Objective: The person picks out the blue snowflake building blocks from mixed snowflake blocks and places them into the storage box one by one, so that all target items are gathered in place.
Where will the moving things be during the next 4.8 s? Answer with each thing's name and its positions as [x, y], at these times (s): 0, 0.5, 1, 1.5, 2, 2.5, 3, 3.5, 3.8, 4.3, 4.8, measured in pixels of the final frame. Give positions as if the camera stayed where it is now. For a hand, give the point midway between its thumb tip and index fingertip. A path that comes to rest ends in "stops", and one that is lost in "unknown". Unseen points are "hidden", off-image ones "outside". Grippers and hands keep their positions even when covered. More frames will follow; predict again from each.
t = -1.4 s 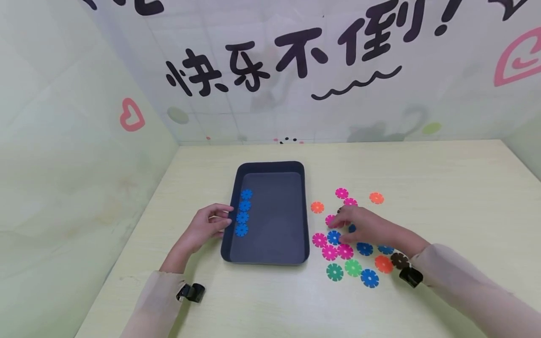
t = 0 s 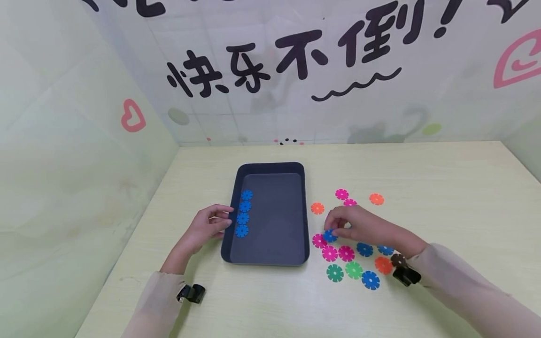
blue snowflake block: [330, 236] [296, 217] [259, 186] [244, 169] [248, 176] [249, 181] stops
right hand: [330, 238] [296, 216] [258, 181] [246, 165] [250, 172] [251, 177] [251, 177] [251, 160] [272, 165] [329, 197] [355, 222]

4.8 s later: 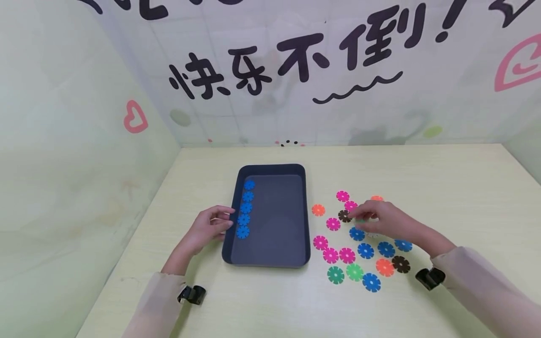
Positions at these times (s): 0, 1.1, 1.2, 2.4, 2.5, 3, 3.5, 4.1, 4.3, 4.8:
blue snowflake block: [357, 234] [357, 233] [357, 233] [302, 230] [295, 228] [260, 223] [256, 224] [260, 231] stops
right hand: [356, 225] [356, 236] [357, 236] [303, 230] [294, 229] [260, 220] [255, 220] [257, 226] stops

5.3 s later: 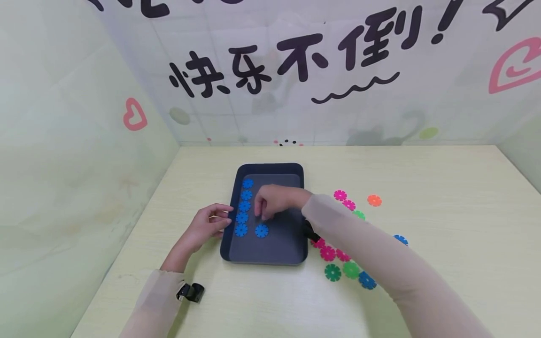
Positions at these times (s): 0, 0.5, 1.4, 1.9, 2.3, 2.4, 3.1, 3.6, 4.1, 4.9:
blue snowflake block: [361, 249] [361, 249] [361, 249] [362, 248] [362, 248] [363, 248] [361, 250] [345, 243] [302, 232] [259, 218]
right hand: [261, 218] [297, 219] [360, 251] [362, 253] [363, 253] [363, 253] [364, 254] [348, 245] [303, 232] [258, 214]

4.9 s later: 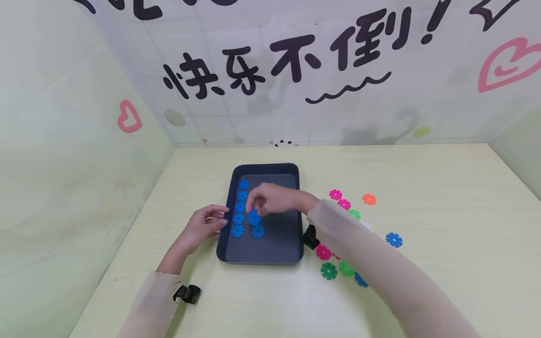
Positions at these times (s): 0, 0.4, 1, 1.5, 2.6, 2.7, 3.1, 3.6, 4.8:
blue snowflake block: [394, 240] [394, 240] [394, 240] [394, 240] [394, 240] [394, 240] [393, 238] [394, 237] [390, 228]
right hand: [254, 214] [252, 212] [259, 211] [259, 206] [372, 224] [378, 228] [391, 240] [394, 242] [393, 228]

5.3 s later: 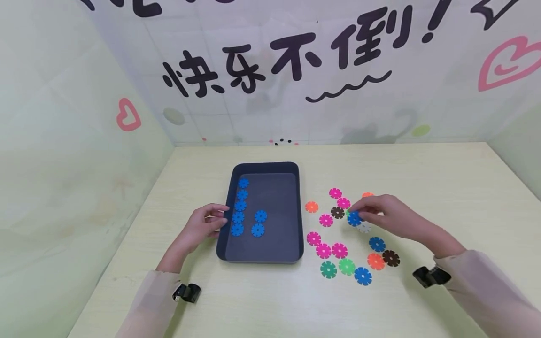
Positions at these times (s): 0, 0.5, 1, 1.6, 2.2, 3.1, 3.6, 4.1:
blue snowflake block: [355, 219] [298, 206] [261, 188] [260, 195] [264, 202] stops
right hand: [357, 218] [297, 202] [259, 182] [260, 189] [265, 196] [262, 191] [277, 182] [331, 201]

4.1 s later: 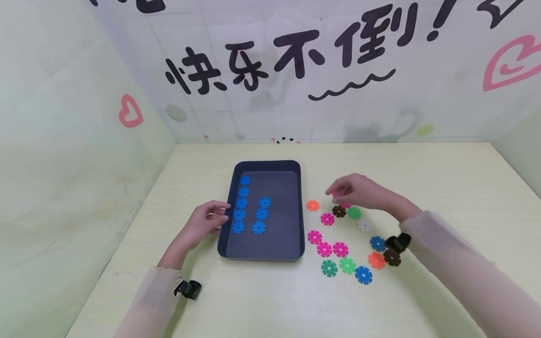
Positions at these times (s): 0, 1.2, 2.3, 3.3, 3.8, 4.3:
blue snowflake block: [378, 243] [378, 243] [378, 242] [326, 223] [279, 198] [258, 179]
right hand: [333, 200] [379, 243] [381, 245] [328, 225] [280, 197] [259, 176]

